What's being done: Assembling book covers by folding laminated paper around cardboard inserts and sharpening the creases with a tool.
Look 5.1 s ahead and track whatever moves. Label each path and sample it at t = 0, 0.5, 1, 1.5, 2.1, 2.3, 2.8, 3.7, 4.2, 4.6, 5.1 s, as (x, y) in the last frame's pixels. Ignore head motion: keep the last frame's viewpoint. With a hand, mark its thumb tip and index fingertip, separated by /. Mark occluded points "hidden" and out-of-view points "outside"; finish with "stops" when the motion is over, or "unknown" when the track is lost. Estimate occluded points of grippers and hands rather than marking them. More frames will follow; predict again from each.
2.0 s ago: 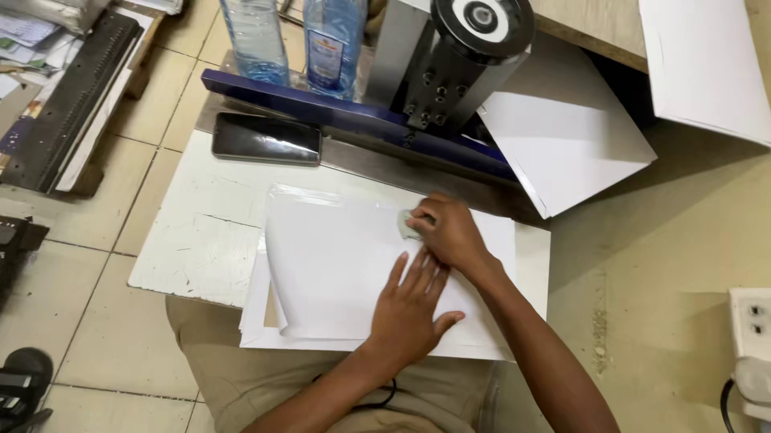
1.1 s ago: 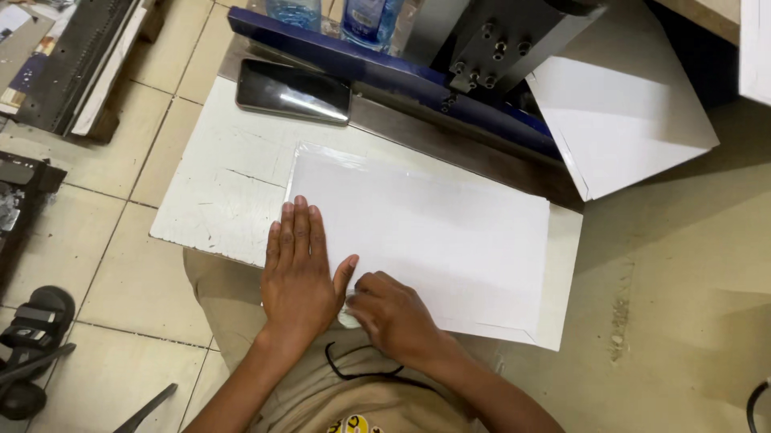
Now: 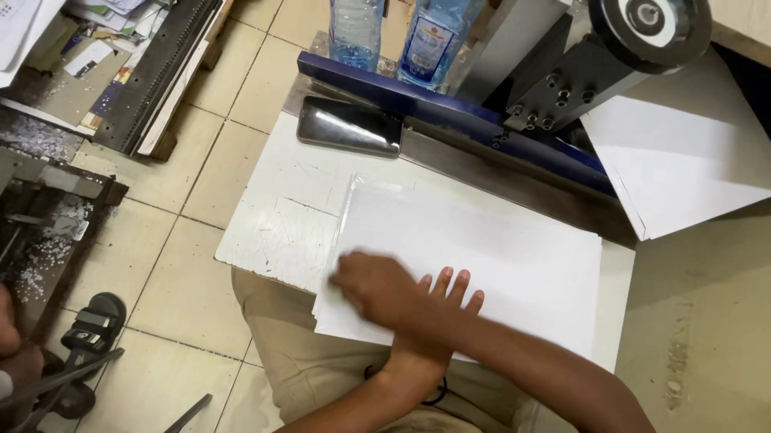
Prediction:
small pale green cloth: (335, 281) (346, 193) (351, 199) (370, 204) (343, 203) (456, 209) (459, 218) (453, 246) (448, 287) (472, 314) (476, 305)
left hand: (467, 328)/(478, 294) (452, 339)/(474, 301) (456, 336)/(477, 299) (453, 331)/(478, 291) (454, 343)/(468, 307) (447, 324)/(472, 283) (451, 323)/(475, 284) (411, 351)/(410, 286) (390, 321)/(410, 285) (404, 311)/(436, 278) (400, 315)/(434, 280)
right hand: (347, 286)/(334, 286) (352, 188)/(347, 185) (357, 194)/(362, 199) (377, 204)/(373, 200) (343, 207)/(349, 207) (464, 219)/(456, 210) (470, 226)/(456, 215) (468, 252)/(450, 247) (453, 293)/(441, 290) (474, 326)/(461, 321) (474, 315)/(469, 309)

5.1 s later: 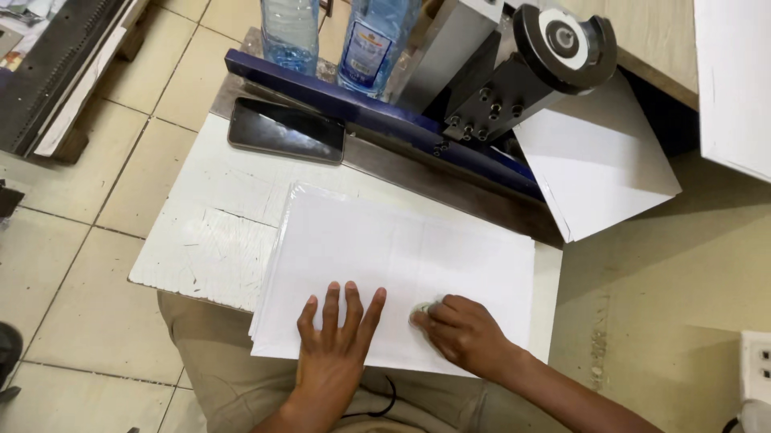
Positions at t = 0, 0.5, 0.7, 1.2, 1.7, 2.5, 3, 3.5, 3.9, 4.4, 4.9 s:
small pale green cloth: (422, 313) (419, 351) (445, 350) (453, 242) (447, 266) (483, 361) (540, 382) (519, 303) (475, 405) (514, 276) (452, 243)
white lined book cover: (398, 283) (398, 283) (398, 283) (398, 283) (398, 283) (395, 289) (379, 296) (374, 286) stops
left hand: (345, 329)/(379, 291) (345, 326)/(379, 291) (335, 331)/(378, 292) (330, 342)/(382, 290) (333, 341)/(385, 290) (382, 376)/(397, 301) (353, 386)/(378, 303) (452, 353)/(501, 330) (459, 357)/(497, 330) (453, 357)/(495, 332) (457, 363)/(494, 329)
right hand: (420, 323)/(415, 318) (420, 365)/(409, 352) (451, 367)/(441, 349) (457, 251)/(449, 239) (455, 269)/(448, 266) (484, 370)/(480, 358) (548, 388)/(545, 381) (525, 305)/(522, 318) (481, 412)/(482, 422) (521, 278)/(517, 284) (454, 245)/(450, 243)

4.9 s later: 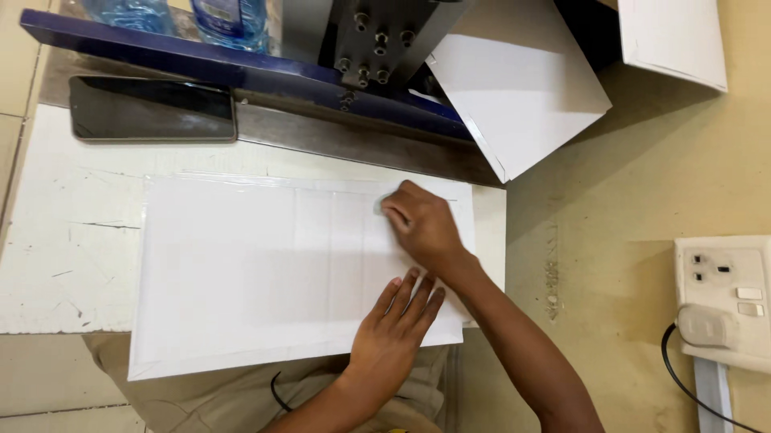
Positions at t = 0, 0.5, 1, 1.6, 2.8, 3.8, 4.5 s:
small pale green cloth: (382, 207) (360, 207) (455, 208) (478, 362) (411, 296) (169, 350) (282, 223)
white lined book cover: (301, 272) (301, 272) (301, 272) (335, 260) (340, 262) (346, 264) (346, 264)
left hand: (410, 329)/(440, 289) (413, 326)/(439, 289) (411, 317)/(443, 289) (458, 330)/(460, 259) (398, 329)/(390, 244) (402, 319)/(408, 278) (392, 317)/(410, 275)
right hand: (385, 209)/(380, 208) (359, 209)/(357, 208) (461, 209)/(460, 215) (484, 368)/(479, 365) (416, 304)/(413, 291) (175, 355)/(181, 356) (288, 229)/(288, 227)

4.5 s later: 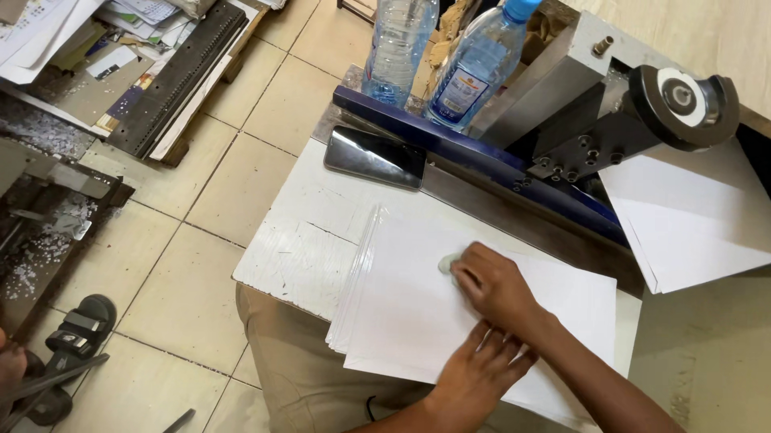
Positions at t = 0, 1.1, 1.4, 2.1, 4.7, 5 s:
small pale green cloth: (449, 265) (674, 408) (639, 367) hidden hidden hidden
white lined book cover: (482, 319) (482, 319) (481, 319) (485, 322) outside outside
left hand: (506, 382)/(536, 348) (394, 344)/(353, 279) (438, 330)/(424, 274) (298, 288)/(269, 251) unknown
right hand: (453, 271)/(452, 270) (672, 400)/(666, 390) (609, 343)/(610, 361) (613, 358)/(633, 395) outside outside

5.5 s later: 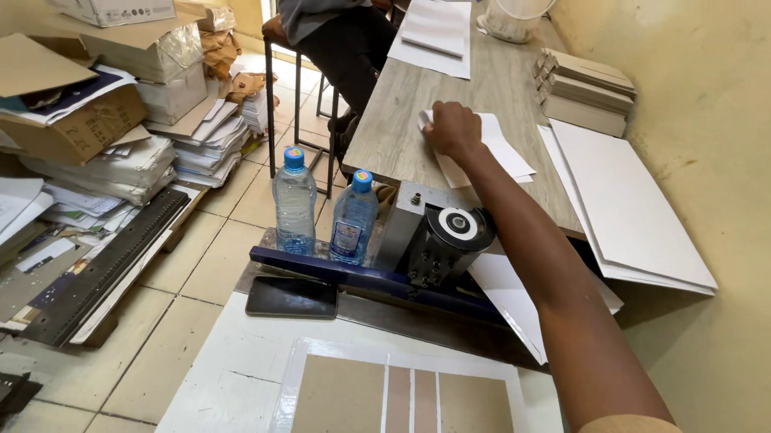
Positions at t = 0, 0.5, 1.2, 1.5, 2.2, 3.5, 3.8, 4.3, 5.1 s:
small pale green cloth: hidden hidden outside outside (538, 420) stops
white paper lining sheet: (484, 150) (487, 210) (497, 412) outside outside (401, 430) (391, 431) (391, 431) (402, 429)

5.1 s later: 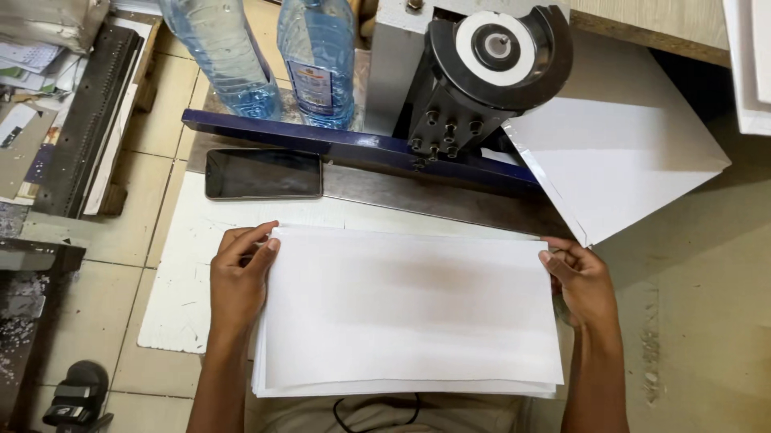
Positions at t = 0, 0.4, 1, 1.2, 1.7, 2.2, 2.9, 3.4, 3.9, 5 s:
small pale green cloth: (569, 293) (569, 293) (569, 293) (569, 293) (569, 293) (569, 293) (569, 293) (537, 337) (531, 252) (416, 275)
white paper lining sheet: (412, 310) (403, 353) (400, 356) (403, 357) (406, 339) (408, 326) (405, 314) stops
laminated cover with brown cardboard inserts: (409, 256) (409, 256) (409, 256) (409, 256) (409, 256) (409, 256) (385, 390) (350, 395) stops
left hand: (276, 242)/(273, 225) (261, 283)/(263, 264) (255, 290)/(258, 294) (254, 288)/(254, 300) (267, 264)/(264, 256) (449, 343)/(436, 277) (454, 317)/(436, 251) (486, 401)/(512, 344) (488, 401)/(511, 342) (423, 397)/(437, 337)
right hand: (546, 255)/(549, 242) (545, 298)/(551, 284) (555, 309)/(556, 298) (548, 311)/(564, 323) (548, 292)/(555, 295) (533, 285)/(560, 271) (529, 373)/(558, 347) (546, 344)/(546, 329) (536, 249)/(533, 248) (421, 287)/(401, 277)

